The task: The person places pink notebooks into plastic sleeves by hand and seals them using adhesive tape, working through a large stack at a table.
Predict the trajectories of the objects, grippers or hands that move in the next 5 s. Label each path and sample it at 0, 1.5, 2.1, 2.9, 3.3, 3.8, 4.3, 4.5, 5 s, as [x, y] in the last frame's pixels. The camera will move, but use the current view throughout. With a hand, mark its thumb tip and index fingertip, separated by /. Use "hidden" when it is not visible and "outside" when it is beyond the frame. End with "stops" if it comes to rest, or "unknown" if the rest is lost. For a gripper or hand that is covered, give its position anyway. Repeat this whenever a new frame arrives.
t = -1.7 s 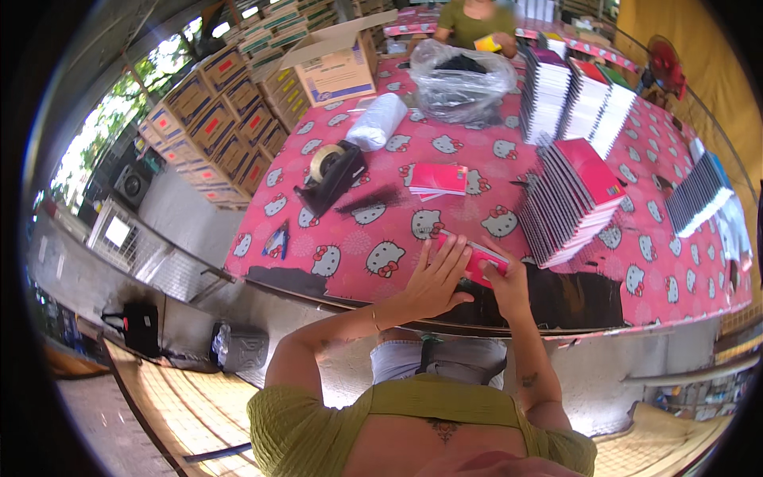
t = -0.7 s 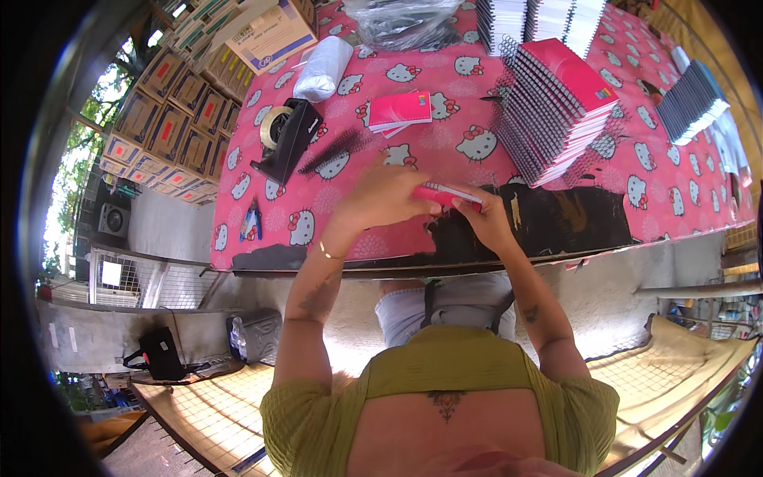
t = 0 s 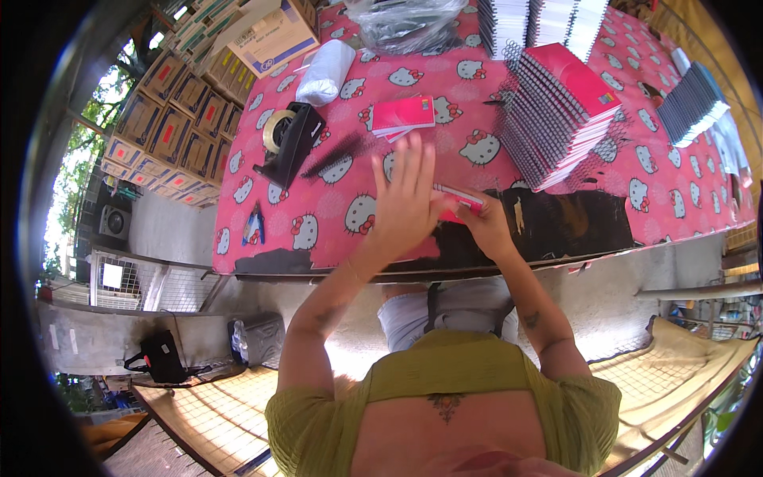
pink notebook: [451, 204] [446, 206] [448, 209] [442, 208] [446, 208] [460, 195] [579, 71] [573, 76] [573, 76]
left hand: [456, 216]/[433, 163] [445, 205]/[449, 189] [451, 210]/[453, 187] [470, 233]/[460, 190] [457, 209]/[461, 198] [458, 197]/[453, 181] [562, 38]/[554, 19] [540, 33]/[513, 11] [551, 84]/[507, 62]
right hand: [455, 203]/[449, 185] [452, 211]/[447, 198] [452, 212]/[446, 199] [451, 216]/[449, 202] [479, 206]/[473, 195] [481, 194]/[486, 174] [605, 72]/[596, 49] [607, 62]/[595, 46] [609, 67]/[584, 52]

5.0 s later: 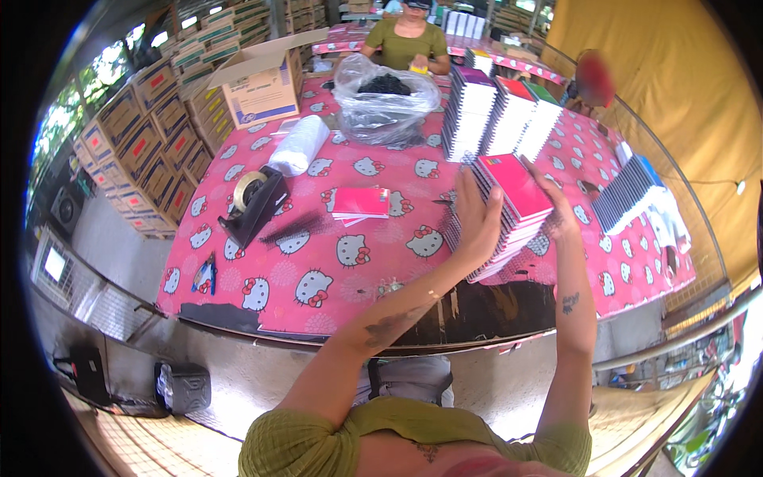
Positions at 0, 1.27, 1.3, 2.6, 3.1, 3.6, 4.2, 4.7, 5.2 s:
pink notebook: [361, 202] [416, 282] [410, 282] [400, 283] [397, 283] [395, 283] [398, 283] [391, 287] [393, 290]
black spiral binding coil: hidden hidden hidden [359, 271] [356, 266] [353, 264] [364, 253] [376, 268] [379, 275]
left hand: [498, 192]/[464, 169] [311, 228]/[305, 213] [308, 229]/[302, 217] [360, 253]/[361, 265] [367, 271]/[372, 258] [360, 256]/[366, 261] [383, 282]/[380, 246] [377, 279]/[378, 254] [375, 280]/[374, 271]
right hand: [551, 175]/[532, 161] [427, 287]/[430, 278] [425, 286]/[427, 276] [410, 287]/[408, 277] [407, 288]/[405, 278] [406, 288]/[404, 278] [408, 284]/[406, 274] [401, 289]/[399, 277] [403, 291]/[402, 280]

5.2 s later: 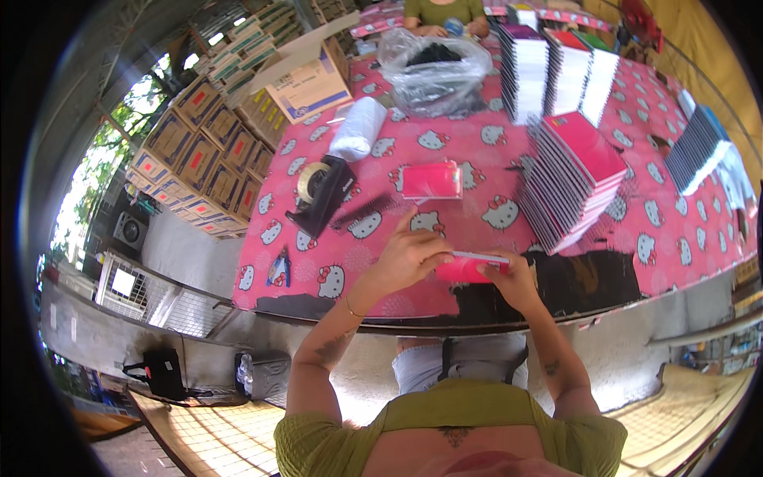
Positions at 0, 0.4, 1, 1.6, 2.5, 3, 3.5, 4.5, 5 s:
pink notebook: [469, 267] [474, 259] [475, 258] [470, 269] [474, 265] [512, 198] [585, 143] stops
pink notebook: [430, 181] [430, 181] [430, 181] [430, 181] [430, 181] [430, 181] [430, 181] [478, 253] [480, 252]
black spiral binding coil: [453, 253] [466, 238] [475, 244] [479, 258] [484, 256] [516, 201] [568, 149] stops
left hand: [449, 259]/[447, 250] [467, 287]/[455, 243] [486, 307]/[473, 255] [494, 284]/[482, 236] [481, 261]/[481, 256] [494, 211]/[505, 196] [532, 149]/[544, 136] [372, 209]/[365, 199] [396, 211]/[395, 199]
right hand: [479, 268]/[477, 256] [479, 262]/[478, 252] [478, 265]/[475, 254] [479, 264]/[476, 251] [502, 266]/[499, 257] [564, 219]/[580, 199] [641, 184]/[647, 160] [487, 258]/[487, 248] [487, 259]/[484, 245]

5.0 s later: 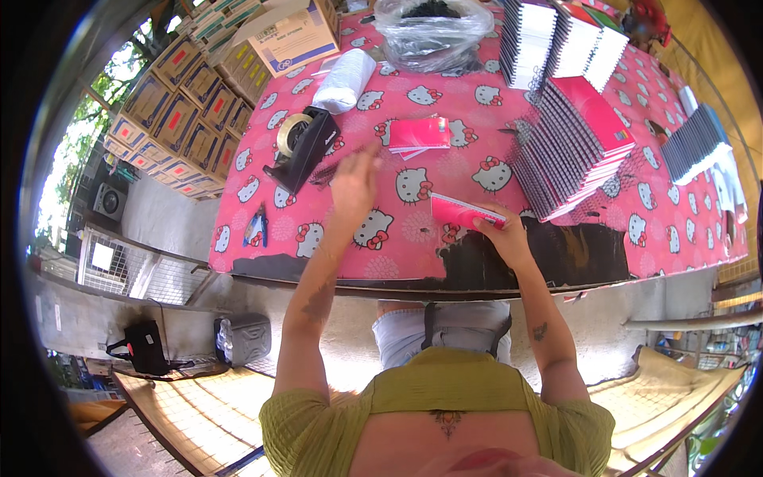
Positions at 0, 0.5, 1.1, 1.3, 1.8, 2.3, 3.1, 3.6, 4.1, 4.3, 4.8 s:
pink notebook: [466, 213] [462, 214] [468, 222] [464, 224] [469, 222] [461, 221] [452, 228] [467, 228] [558, 167] [610, 94] [597, 110]
black spiral binding coil: [364, 161] [411, 197] [424, 189] [438, 196] [463, 202] [459, 207] [452, 218] [474, 220] [563, 170] [627, 82] hidden
left hand: [378, 166]/[378, 153] [420, 201]/[422, 187] [446, 214]/[440, 178] [452, 238]/[433, 193] [468, 246]/[456, 198] [480, 257]/[470, 204] [482, 248]/[483, 213] [478, 230]/[480, 219] [551, 155]/[546, 129] [599, 68]/[600, 53] [425, 139]/[431, 124]
right hand: [474, 221]/[471, 207] [471, 221]/[467, 209] [475, 225]/[472, 211] [470, 225]/[467, 208] [474, 225]/[470, 208] [472, 226]/[467, 211] [466, 235]/[463, 220] [497, 230]/[494, 224] [549, 210]/[573, 148] [632, 113]/[627, 75] [650, 207]/[657, 184]

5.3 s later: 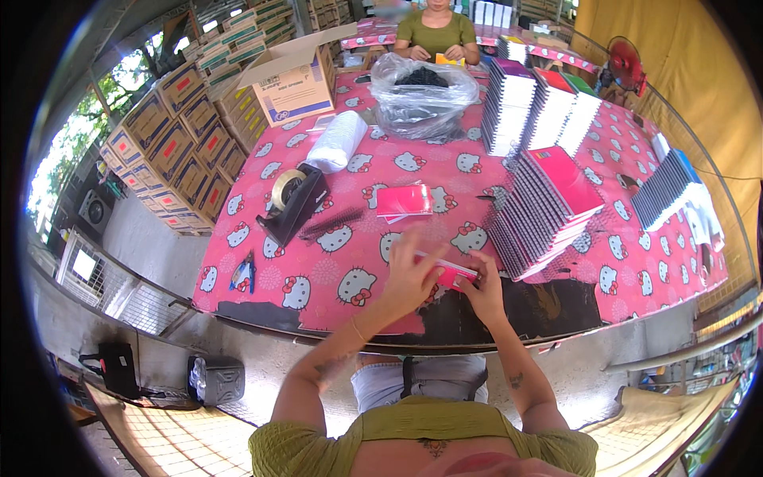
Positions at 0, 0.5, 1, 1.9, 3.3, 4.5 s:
pink notebook: [446, 271] [448, 278] [445, 278] [447, 283] [445, 274] [446, 287]
black spiral binding coil: hidden hidden [398, 271] [422, 259] [444, 268] [456, 279]
left hand: [438, 272]/[442, 249] [334, 221]/[331, 216] [404, 272]/[404, 260] [432, 277]/[428, 244] [464, 299]/[460, 250] [455, 284]/[454, 276]
right hand: [454, 279]/[463, 254] [456, 282]/[454, 271] [453, 284]/[450, 273] [455, 283]/[455, 271] [449, 283]/[443, 274] [473, 286]/[470, 276]

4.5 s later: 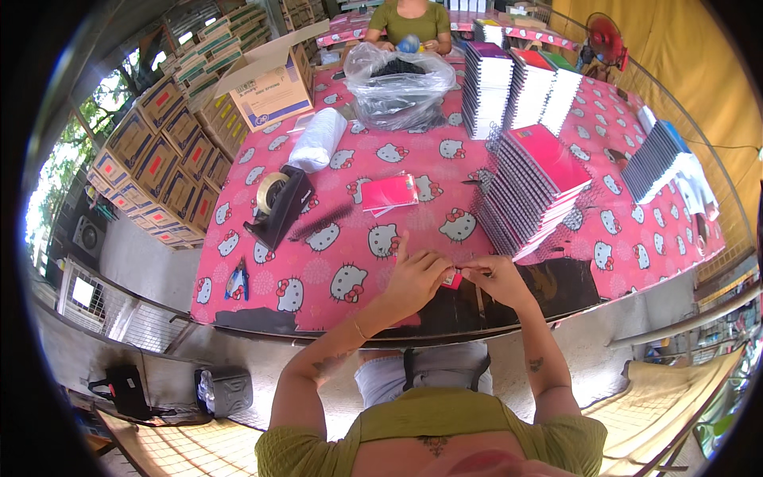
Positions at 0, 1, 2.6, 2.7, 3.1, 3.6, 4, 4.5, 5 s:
pink notebook: [439, 277] [527, 112] [548, 152] stops
pink notebook: [389, 192] [389, 192] [428, 262] [429, 261] [425, 261] [427, 262] [428, 262] [430, 273] [438, 276]
black spiral binding coil: [448, 268] [502, 136] [531, 158] stops
black spiral binding coil: hidden hidden hidden hidden hidden [356, 238] [379, 255] [385, 258] [400, 258]
left hand: [448, 273]/[446, 265] [503, 162]/[520, 150] [417, 268]/[417, 240] [418, 269]/[418, 240] [319, 216]/[316, 211] [365, 238]/[363, 223] [384, 258]/[384, 247] [393, 263]/[394, 252] [414, 270]/[414, 242]
right hand: [466, 273]/[462, 265] [582, 184]/[599, 162] [439, 269]/[443, 252] [439, 270]/[442, 256] [434, 263]/[434, 251] [437, 268]/[432, 257] [436, 265]/[433, 256] [442, 273]/[436, 265] [446, 276]/[443, 268]

